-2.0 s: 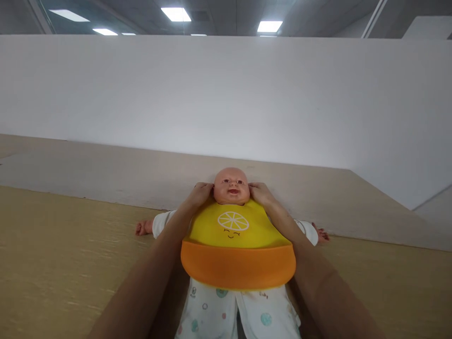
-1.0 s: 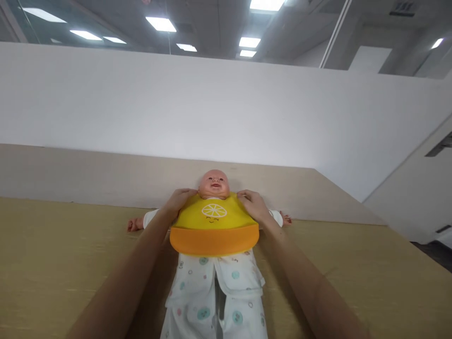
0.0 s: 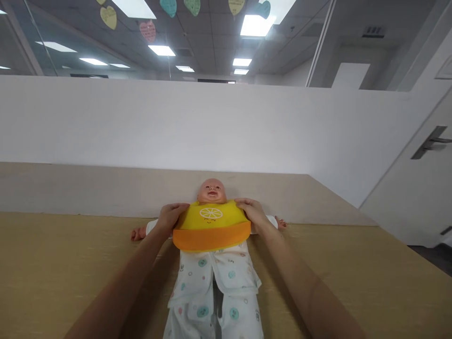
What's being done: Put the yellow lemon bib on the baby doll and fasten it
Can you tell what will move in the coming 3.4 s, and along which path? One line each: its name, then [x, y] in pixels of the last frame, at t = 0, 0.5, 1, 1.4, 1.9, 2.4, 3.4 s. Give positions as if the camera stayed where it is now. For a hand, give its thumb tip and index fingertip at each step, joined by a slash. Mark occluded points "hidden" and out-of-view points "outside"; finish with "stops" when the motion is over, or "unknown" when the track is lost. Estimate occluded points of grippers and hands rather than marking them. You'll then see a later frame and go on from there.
yellow lemon bib with orange pocket: [211, 224] [213, 223] [214, 224] [214, 224] [214, 224] [214, 224] [218, 261]
baby doll in white pajamas: [213, 250] [213, 250] [213, 250] [213, 250] [213, 250] [213, 250] [217, 274]
left hand: [191, 208]/[191, 207] [190, 205]/[190, 204] [177, 208]/[182, 204] [177, 210]/[182, 204] [175, 215]/[174, 219] [178, 203]/[181, 208] [193, 204]/[205, 200]
right hand: [236, 207]/[234, 202] [236, 208]/[235, 201] [249, 211]/[247, 213] [251, 218]/[250, 220] [251, 215]/[250, 218] [243, 204]/[241, 205] [241, 204]/[232, 202]

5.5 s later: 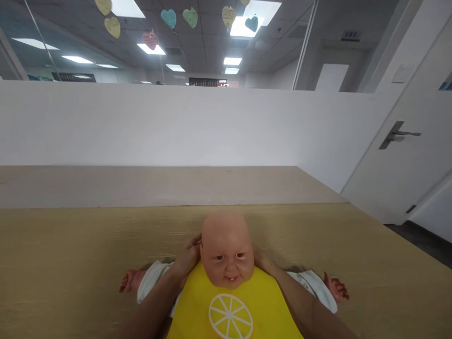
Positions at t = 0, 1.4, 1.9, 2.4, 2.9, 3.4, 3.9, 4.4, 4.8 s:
yellow lemon bib with orange pocket: [231, 315] [231, 322] [231, 322] [233, 321] [233, 322] [233, 315] [229, 313] [261, 298] [332, 232]
baby doll in white pajamas: [229, 299] [232, 306] stops
left hand: [216, 248]/[216, 230] [213, 247]/[218, 233] [210, 247]/[217, 239] [211, 248]/[219, 240] [211, 249]/[218, 243] [202, 240]/[203, 230] [209, 252]/[204, 226] [184, 230]/[188, 225] [196, 248]/[200, 246]

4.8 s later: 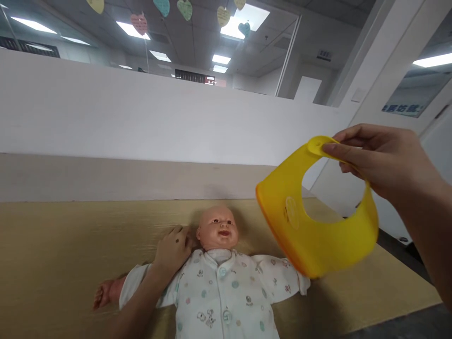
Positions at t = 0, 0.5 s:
yellow lemon bib with orange pocket: [304, 215] [280, 197]
right hand: [319, 145]/[329, 147] [300, 154]/[305, 153]

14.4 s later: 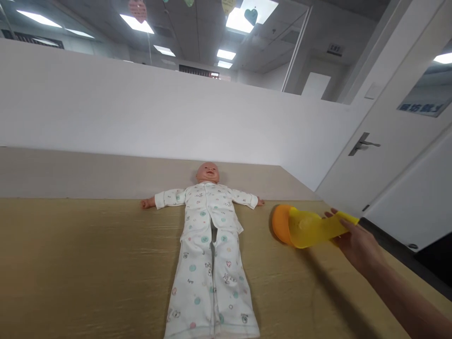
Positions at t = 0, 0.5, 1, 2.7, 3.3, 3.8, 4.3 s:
yellow lemon bib with orange pocket: [307, 228] [380, 308] [335, 307] [207, 202] [210, 204] [212, 207] [212, 208]
right hand: [339, 218]/[331, 212] [387, 201]/[345, 177] [340, 200]/[301, 183] [221, 174]/[218, 175] [216, 177]/[216, 178] [211, 180]/[210, 180] [212, 178]/[210, 176]

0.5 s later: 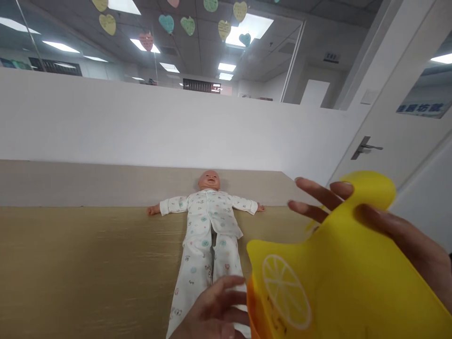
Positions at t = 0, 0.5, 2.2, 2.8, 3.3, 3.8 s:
yellow lemon bib with orange pocket: [326, 283] [287, 280] [209, 208] [212, 210] [214, 213] [214, 213]
right hand: [354, 202]/[319, 182] [308, 202]/[278, 189] [222, 181]/[220, 182] [217, 184]/[217, 185] [213, 186]/[212, 187] [214, 185]/[212, 183]

